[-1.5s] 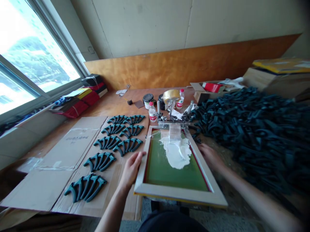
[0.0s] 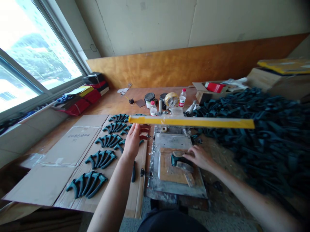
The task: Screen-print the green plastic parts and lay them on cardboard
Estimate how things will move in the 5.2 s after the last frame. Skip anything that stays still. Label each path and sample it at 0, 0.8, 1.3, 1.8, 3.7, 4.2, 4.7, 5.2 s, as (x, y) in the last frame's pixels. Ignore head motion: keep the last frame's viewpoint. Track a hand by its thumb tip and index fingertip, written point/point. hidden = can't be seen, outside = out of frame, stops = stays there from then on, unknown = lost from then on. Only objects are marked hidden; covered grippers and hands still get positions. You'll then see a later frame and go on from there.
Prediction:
screen-printing frame with green mesh: (182, 122) (180, 114) (180, 114) (178, 161) (182, 113) (182, 113) (182, 113) (185, 115)
green plastic handle: (180, 160) (124, 174) (128, 172) stops
green plastic handle: hidden (255, 141) (187, 160) hidden (178, 153) (154, 164) (128, 177) (126, 177)
green plastic handle: hidden hidden hidden hidden hidden (253, 145) (234, 151) (180, 160)
left hand: (139, 121)/(144, 121) (127, 169)/(128, 179) (137, 140)/(139, 144) (141, 148)/(146, 148) (156, 143)/(159, 145) unknown
right hand: (186, 151)/(191, 152) (242, 141)/(245, 138) (188, 160)/(184, 156) unknown

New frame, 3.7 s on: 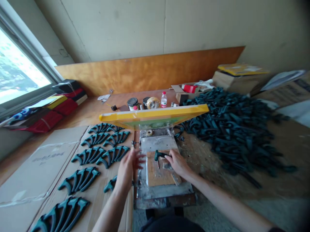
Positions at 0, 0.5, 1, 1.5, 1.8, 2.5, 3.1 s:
screen-printing frame with green mesh: (155, 118) (155, 118) (155, 118) (159, 119) (160, 163) (159, 165) (160, 168)
small ink squeegee: (159, 133) (159, 133) (159, 133) (159, 133) (159, 133) (166, 169) (159, 141)
green plastic handle: (162, 155) (140, 172) (112, 193) (110, 194) (108, 195) (105, 196) (105, 196)
green plastic handle: hidden (220, 136) (206, 144) (165, 162) hidden hidden hidden
right hand: (167, 158)/(168, 160) (212, 142)/(211, 141) (204, 146)/(200, 143) (172, 164)/(164, 162) unknown

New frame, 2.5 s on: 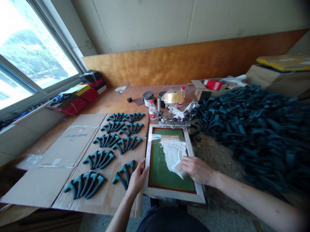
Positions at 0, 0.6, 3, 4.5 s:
screen-printing frame with green mesh: (172, 162) (173, 164) (174, 161) (180, 132)
small ink squeegee: (181, 167) (175, 138) (175, 130) (175, 130)
left hand: (148, 167)/(146, 160) (146, 163)/(143, 155) (140, 155)/(144, 154) (133, 128)/(141, 128)
right hand: (183, 166)/(181, 170) (176, 140)/(172, 129) (196, 152)/(191, 149) unknown

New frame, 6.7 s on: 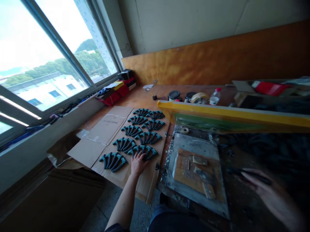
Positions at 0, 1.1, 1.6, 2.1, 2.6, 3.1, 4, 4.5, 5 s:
screen-printing frame with green mesh: (228, 119) (197, 165) (194, 168) (192, 167) (192, 168) (213, 116) (210, 115) (210, 115) (198, 165)
small ink squeegee: (200, 135) (200, 135) (201, 149) (200, 174) (194, 154) hidden hidden hidden (201, 134)
green plastic handle: hidden hidden hidden hidden hidden (201, 167) (167, 171) (149, 173) (149, 173)
green plastic handle: hidden hidden hidden hidden hidden hidden outside (209, 166) hidden
left hand: (148, 161)/(146, 153) (162, 144)/(166, 145) (166, 160)/(165, 152) (166, 160)/(165, 153) (166, 159)/(164, 153) (161, 114)/(168, 115) unknown

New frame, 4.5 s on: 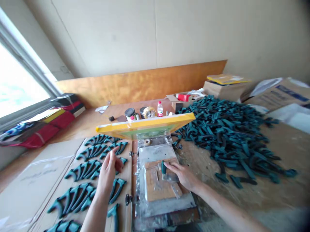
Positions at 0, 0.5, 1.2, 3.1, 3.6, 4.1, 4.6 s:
screen-printing frame with green mesh: (148, 127) (157, 173) (157, 177) (159, 125) (159, 125) (160, 175) (159, 177)
small ink squeegee: hidden (157, 141) (165, 172) hidden hidden (156, 140) (162, 176)
green plastic handle: (167, 167) hidden hidden hidden (96, 225) stops
left hand: (114, 153)/(120, 151) (121, 170)/(127, 167) (134, 184)/(131, 177) unknown
right hand: (176, 171)/(165, 164) (177, 154)/(172, 151) (167, 175)/(166, 180) unknown

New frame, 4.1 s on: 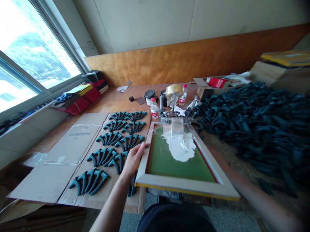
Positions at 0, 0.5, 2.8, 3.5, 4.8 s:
screen-printing frame with green mesh: (179, 158) (175, 159) (194, 108) (175, 159) (183, 147)
small ink squeegee: (177, 126) (179, 159) hidden (178, 135) (179, 121)
left hand: (145, 143)/(149, 143) (151, 158)/(149, 153) (131, 148)/(133, 154) (150, 158)/(147, 151) (138, 134)/(147, 137)
right hand: (198, 148)/(195, 148) (184, 158)/(182, 162) (198, 159)/(190, 154) (186, 135)/(186, 126) (194, 123)/(194, 120)

